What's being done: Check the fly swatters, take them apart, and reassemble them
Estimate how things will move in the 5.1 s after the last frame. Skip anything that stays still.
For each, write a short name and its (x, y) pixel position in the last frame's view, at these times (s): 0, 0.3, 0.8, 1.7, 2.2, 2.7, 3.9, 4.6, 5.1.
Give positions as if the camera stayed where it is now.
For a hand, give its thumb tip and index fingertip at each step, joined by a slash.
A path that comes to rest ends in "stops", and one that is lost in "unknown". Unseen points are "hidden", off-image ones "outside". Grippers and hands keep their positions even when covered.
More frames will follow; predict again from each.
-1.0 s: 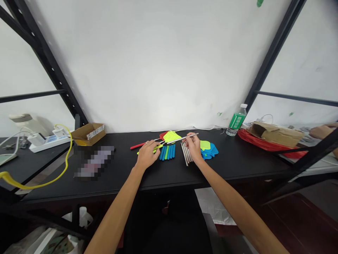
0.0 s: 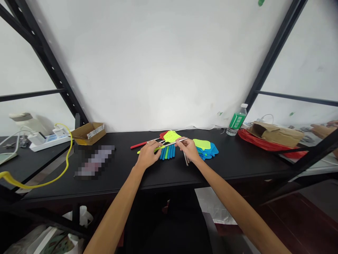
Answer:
yellow swatter head: (203, 144) (203, 144) (203, 144) (203, 144) (203, 144) (203, 144) (203, 144) (203, 141) (201, 132)
left hand: (160, 148)/(163, 147) (158, 148)/(162, 146) (158, 148)/(161, 146) (157, 151)/(163, 148) (162, 149)/(164, 148) (155, 142)/(156, 143) (148, 139)/(147, 149) stops
right hand: (177, 142)/(176, 142) (182, 138)/(181, 136) (179, 142)/(177, 140) (173, 149)/(172, 147) (173, 148)/(172, 147) (178, 142)/(176, 142) (176, 144)/(176, 145) (192, 144)/(197, 135) (209, 130)/(207, 128)

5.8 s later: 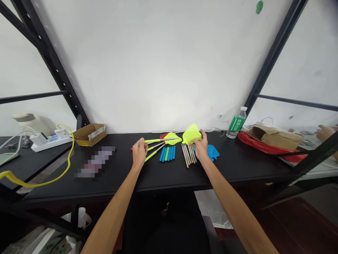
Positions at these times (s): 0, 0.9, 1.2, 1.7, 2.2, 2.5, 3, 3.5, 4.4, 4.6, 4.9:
left hand: (144, 138)/(144, 147) (142, 138)/(143, 147) (140, 138)/(142, 147) (140, 138)/(142, 147) (140, 138)/(142, 147) (141, 138)/(142, 146) (139, 137)/(141, 146) (137, 138)/(138, 148) (140, 139)/(141, 146) stops
right hand: (193, 139)/(199, 130) (191, 136)/(191, 138) (192, 135)/(193, 136) (194, 135)/(194, 135) (194, 135)/(194, 135) (193, 135)/(194, 135) (193, 135)/(192, 138) (194, 135)/(191, 141) stops

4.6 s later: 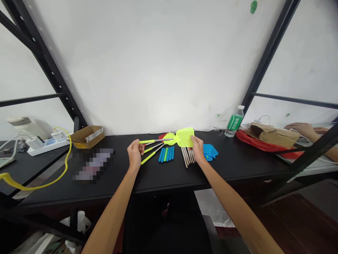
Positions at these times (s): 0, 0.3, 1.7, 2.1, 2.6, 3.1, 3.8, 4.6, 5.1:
silver metal rod: (163, 140) (163, 140) (165, 140) (165, 141) (166, 141) (152, 134) (153, 143) stops
yellow swatter handle: (146, 142) (146, 142) (147, 142) (147, 143) (149, 143) (140, 142) (141, 147) hidden hidden
yellow swatter head: (185, 138) (185, 138) (186, 137) (185, 138) (187, 138) (165, 125) (167, 137) stops
left hand: (139, 140)/(140, 147) (140, 140)/(141, 146) (143, 142)/(145, 141) (144, 142)/(146, 142) (150, 144)/(150, 142) (141, 143)/(141, 142) (139, 147)/(140, 146) (163, 155)/(161, 155) (168, 161)/(168, 155)
right hand: (192, 135)/(188, 141) (192, 135)/(188, 141) (191, 135)/(189, 141) (191, 136)/(188, 140) (192, 136)/(189, 139) (191, 137)/(191, 133) (183, 143)/(180, 144) (181, 148)/(184, 150) (181, 150)/(183, 152)

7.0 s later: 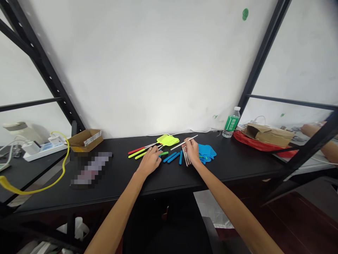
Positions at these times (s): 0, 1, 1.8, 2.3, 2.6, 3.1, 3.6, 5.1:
silver metal rod: (184, 143) (185, 142) (183, 142) (181, 142) (180, 144) (172, 147) (170, 146) (169, 145)
pile of blue swatter heads: (207, 152) (207, 152) (207, 152) (207, 152) (207, 152) (207, 152) (197, 150) (203, 153)
left hand: (158, 156)/(164, 152) (156, 152)/(163, 145) (157, 153)/(164, 148) (158, 154)/(164, 148) (158, 155)/(165, 150) (159, 155)/(164, 150) (162, 152)/(163, 151) (161, 152)/(162, 152)
right hand: (186, 139)/(184, 141) (187, 139)/(185, 141) (185, 140)/(184, 141) (181, 141)/(178, 142) (176, 145)/(174, 146) (172, 151)/(172, 152) (197, 156)/(200, 146) (211, 145)/(214, 139)

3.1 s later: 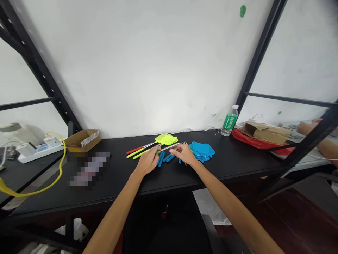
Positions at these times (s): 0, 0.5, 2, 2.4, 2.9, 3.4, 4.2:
green swatter head: hidden hidden (203, 141) (196, 148) (193, 148) (187, 142) (175, 133)
pile of blue swatter heads: (203, 150) (196, 149) (201, 152) (202, 151) stops
right hand: (170, 151)/(170, 152) (195, 155)/(199, 145) (210, 144)/(212, 137) (207, 147)/(208, 147) (194, 151)/(198, 142) unknown

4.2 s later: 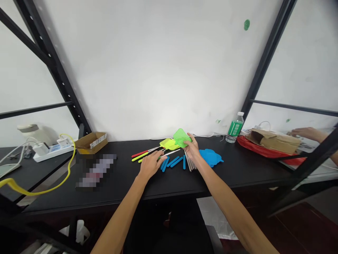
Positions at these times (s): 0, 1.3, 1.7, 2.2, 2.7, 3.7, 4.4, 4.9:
green swatter head: (181, 138) (182, 139) (184, 139) (184, 139) (184, 139) (188, 143) stops
right hand: (185, 141)/(188, 133) (186, 140)/(188, 134) (190, 139)/(190, 137) (191, 138)/(192, 136) (193, 137)/(192, 136) (195, 138)/(192, 137) (191, 140)/(190, 137) (191, 139)/(189, 138)

